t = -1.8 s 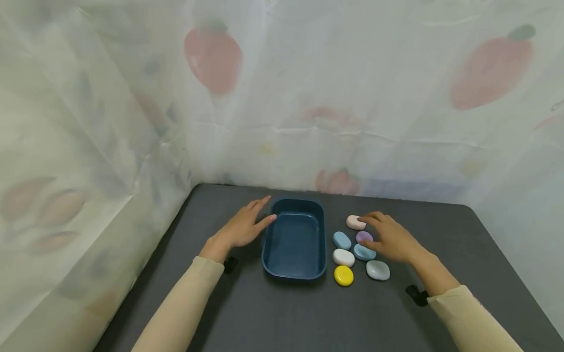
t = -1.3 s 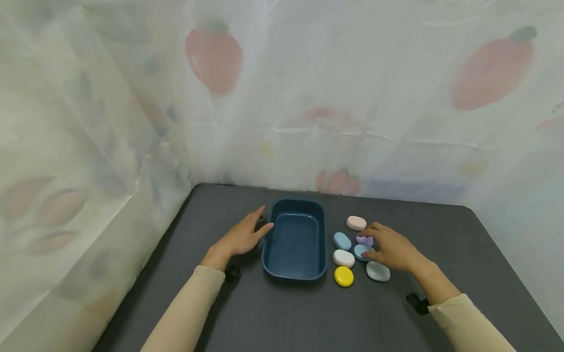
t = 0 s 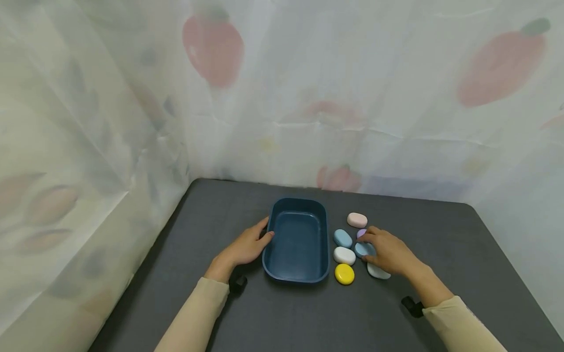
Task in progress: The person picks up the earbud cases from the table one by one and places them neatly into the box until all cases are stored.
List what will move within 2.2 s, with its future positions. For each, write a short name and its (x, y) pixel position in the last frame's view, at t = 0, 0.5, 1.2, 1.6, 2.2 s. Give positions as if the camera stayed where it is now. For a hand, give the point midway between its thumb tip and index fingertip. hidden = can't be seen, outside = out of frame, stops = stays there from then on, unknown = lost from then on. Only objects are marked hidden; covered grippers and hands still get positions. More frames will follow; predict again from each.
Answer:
light blue oval earbud case: (366, 250) (364, 249) (364, 239) (362, 231) (358, 225)
right hand: (355, 252) (355, 251) (355, 241) (352, 233) (348, 227)

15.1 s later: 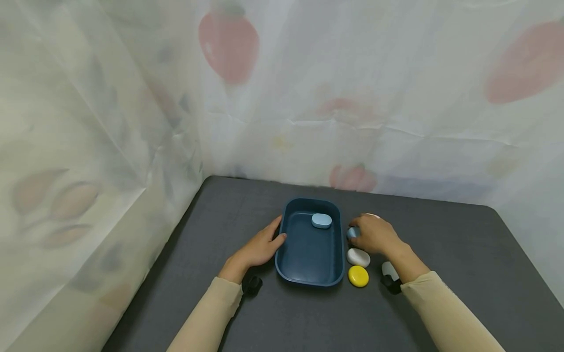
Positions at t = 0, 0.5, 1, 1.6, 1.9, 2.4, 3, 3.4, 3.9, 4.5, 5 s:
light blue oval earbud case: (356, 234) (357, 230) (357, 227) (358, 223) (358, 222) (357, 218) (352, 215) (348, 215) (344, 216) (338, 217) (335, 219)
right hand: (345, 233) (345, 230) (345, 228) (345, 224) (346, 224) (347, 220) (345, 218) (338, 216) (334, 217) (328, 220) (324, 221)

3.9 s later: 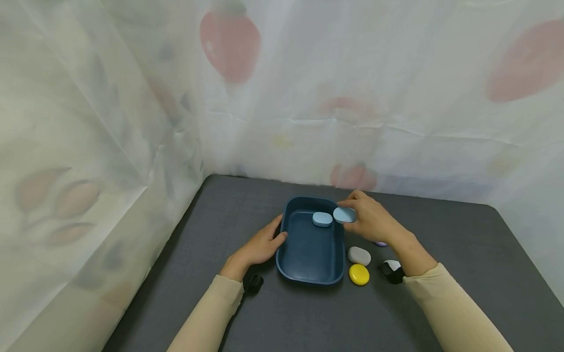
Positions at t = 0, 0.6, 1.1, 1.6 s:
light blue oval earbud case: (345, 215) (339, 216) (336, 218) (334, 221)
right hand: (335, 215) (329, 218) (325, 220) (323, 222)

